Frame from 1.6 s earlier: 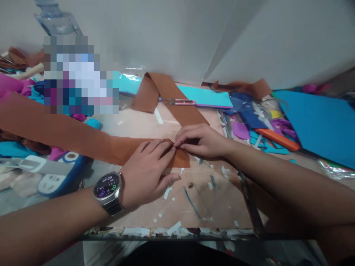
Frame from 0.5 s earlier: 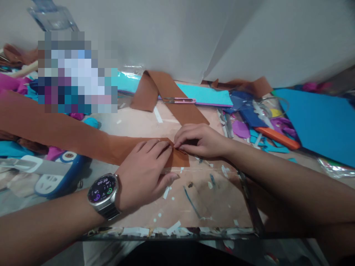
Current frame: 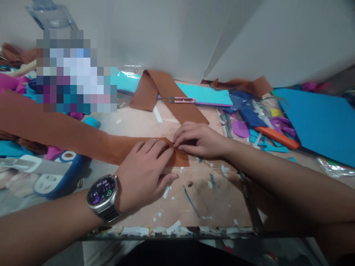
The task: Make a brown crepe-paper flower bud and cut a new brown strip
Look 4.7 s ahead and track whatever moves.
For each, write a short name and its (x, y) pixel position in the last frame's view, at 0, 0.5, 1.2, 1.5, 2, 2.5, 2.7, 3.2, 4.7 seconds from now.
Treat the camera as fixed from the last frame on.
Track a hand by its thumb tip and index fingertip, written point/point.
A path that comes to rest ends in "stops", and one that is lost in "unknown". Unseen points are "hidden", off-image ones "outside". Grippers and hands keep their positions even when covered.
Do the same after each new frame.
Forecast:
left hand: (178, 173)/(175, 152) (176, 169)/(174, 148) (179, 167)/(175, 143) (180, 167)/(174, 143) (179, 168)/(173, 146) (176, 168)/(171, 155) (177, 169)/(171, 155) (175, 168)/(173, 143) (176, 168)/(172, 142)

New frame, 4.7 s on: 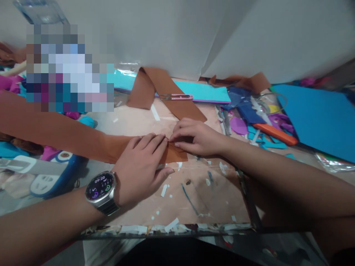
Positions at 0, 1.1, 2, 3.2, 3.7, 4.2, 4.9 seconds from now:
left hand: (174, 166)/(170, 140) (173, 166)/(169, 140) (172, 167)/(163, 137) (173, 171)/(169, 143) (173, 171)/(171, 142) (173, 171)/(169, 142) (173, 171)/(167, 139)
right hand: (175, 144)/(170, 144) (182, 141)/(174, 147) (182, 143)/(172, 150) (181, 143)/(172, 150) (180, 142)/(171, 145) (179, 145)/(173, 148) (176, 148)/(173, 146)

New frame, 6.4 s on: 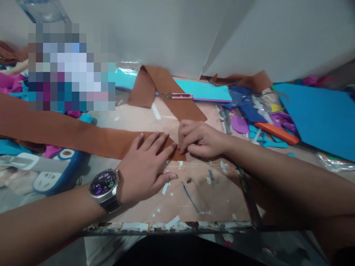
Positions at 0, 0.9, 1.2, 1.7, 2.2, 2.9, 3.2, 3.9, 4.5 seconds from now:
long brown crepe-paper strip: (95, 140) (92, 140) (91, 140) (91, 139) (92, 139) (80, 139) (73, 141) (68, 144) (72, 143)
left hand: (177, 174)/(174, 145) (180, 170)/(173, 143) (176, 164)/(170, 136) (167, 155)/(169, 136) (162, 144)/(162, 146) (166, 150)/(167, 126) (166, 149)/(168, 142) (169, 150)/(169, 151) (175, 164)/(172, 160)
right hand: (187, 145)/(182, 157) (190, 144)/(186, 153) (188, 143)/(182, 151) (191, 149)/(175, 147) (187, 146)/(169, 139) (174, 144)/(165, 125) (183, 153)/(172, 136) (173, 157)/(172, 142) (178, 158)/(181, 159)

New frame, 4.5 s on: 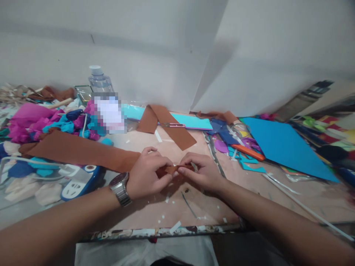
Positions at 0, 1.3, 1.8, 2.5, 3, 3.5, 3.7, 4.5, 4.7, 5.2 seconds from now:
long brown crepe-paper strip: (106, 157) (110, 156) (117, 156) (120, 155) stops
left hand: (176, 173)/(174, 171) (176, 165)/(175, 167) (177, 171)/(179, 170) (173, 164)/(176, 165) (174, 168)/(175, 163) (172, 164)/(175, 162) (173, 165)/(175, 161) (178, 168)/(174, 172) stops
right hand: (179, 169)/(180, 171) (179, 170)/(181, 169) (182, 174)/(183, 162) (177, 175)/(177, 165) (179, 167)/(181, 168) (181, 166)/(181, 157) (181, 167)/(181, 154) (180, 174)/(178, 169) stops

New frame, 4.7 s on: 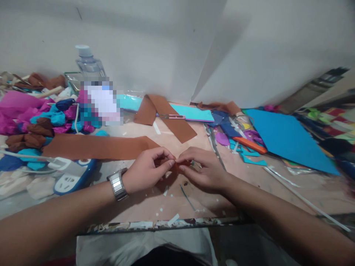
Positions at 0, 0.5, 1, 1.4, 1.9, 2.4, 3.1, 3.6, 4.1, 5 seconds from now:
left hand: (177, 161)/(174, 164) (177, 163)/(174, 166) (178, 164)/(177, 166) (178, 164)/(177, 168) (179, 164)/(176, 169) (177, 165)/(177, 167) (177, 167)/(177, 168) (177, 167)/(177, 168) (175, 167)/(177, 170) (173, 169)/(172, 173)
right hand: (180, 167)/(176, 165) (180, 164)/(177, 163) (180, 165)/(177, 165) (180, 165)/(176, 166) (179, 165)/(178, 165) (179, 166)/(180, 166) (180, 165)/(180, 168) (179, 165)/(180, 169) (180, 165)/(182, 169) (178, 169)/(178, 169)

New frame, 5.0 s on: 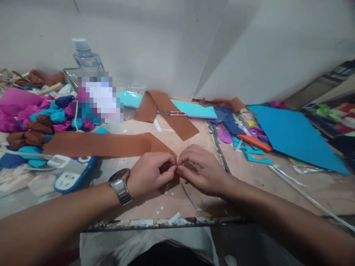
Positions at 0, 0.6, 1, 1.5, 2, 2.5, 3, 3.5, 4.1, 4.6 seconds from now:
left hand: (174, 167)/(173, 171) (174, 165)/(174, 168) (176, 164)/(177, 167) (177, 162)/(178, 165) (177, 163)/(179, 166) (177, 162)/(179, 168) (178, 162)/(178, 170) (178, 164)/(180, 169) (174, 161)/(180, 161) (177, 161)/(176, 159)
right hand: (180, 167)/(179, 167) (178, 163)/(178, 167) (178, 162)/(179, 166) (183, 161)/(184, 164) (180, 164)/(181, 165) (181, 163)/(180, 163) (182, 162)/(181, 162) (180, 164)/(179, 163) (183, 160)/(179, 160) (183, 161)/(180, 161)

